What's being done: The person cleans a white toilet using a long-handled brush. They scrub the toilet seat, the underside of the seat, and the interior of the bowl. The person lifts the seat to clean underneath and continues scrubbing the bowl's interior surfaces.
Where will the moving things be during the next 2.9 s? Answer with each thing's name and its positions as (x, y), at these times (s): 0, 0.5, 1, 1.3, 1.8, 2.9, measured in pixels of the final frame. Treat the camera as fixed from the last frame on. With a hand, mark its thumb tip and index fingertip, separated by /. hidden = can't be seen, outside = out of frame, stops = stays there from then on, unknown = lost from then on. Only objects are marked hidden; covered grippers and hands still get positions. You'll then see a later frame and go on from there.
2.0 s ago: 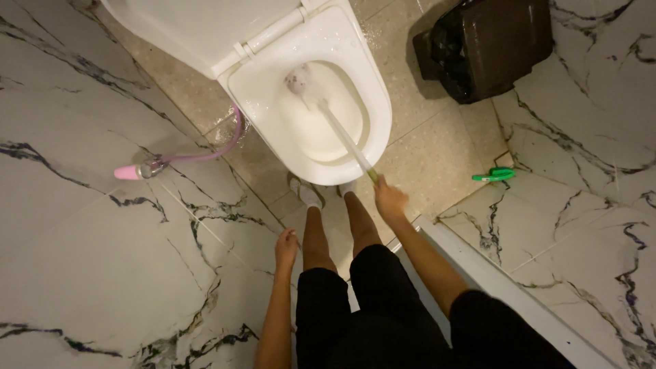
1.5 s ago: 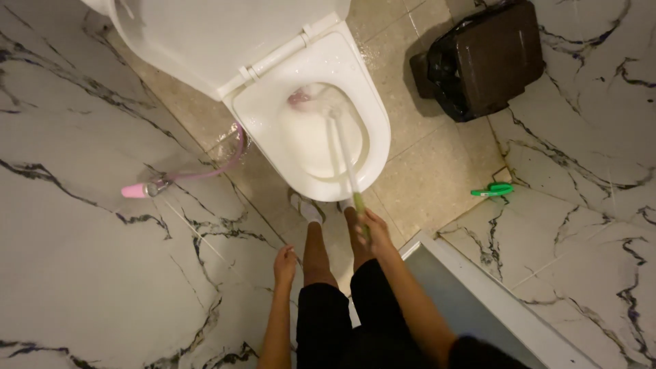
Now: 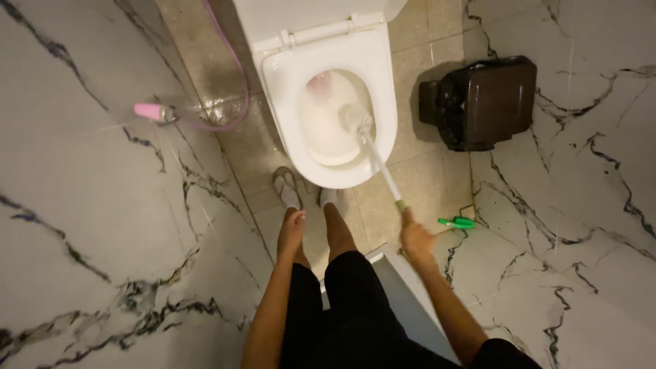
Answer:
white toilet brush with green grip: (382, 169) (330, 148) (338, 114) (355, 155) (341, 121) (326, 150)
right hand: (395, 223)/(402, 224) (343, 180)/(337, 175) (359, 146)/(361, 140) (365, 188)/(360, 195) (363, 148)/(359, 150) (342, 186)/(339, 189)

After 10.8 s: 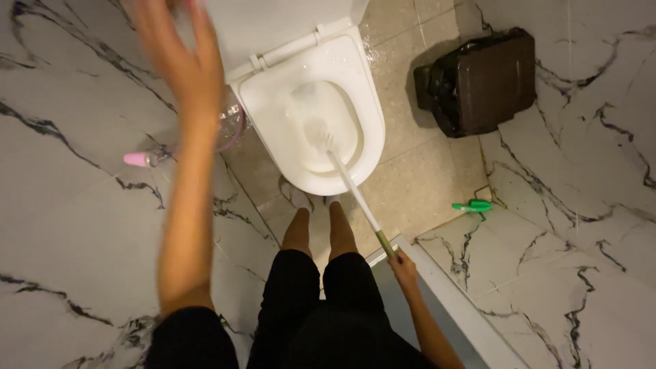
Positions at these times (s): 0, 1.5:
white toilet brush with green grip: (355, 192) outside
left hand: (200, 8)/outside (378, 175)/(370, 166)
right hand: (388, 256)/(392, 260) outside/(428, 1)

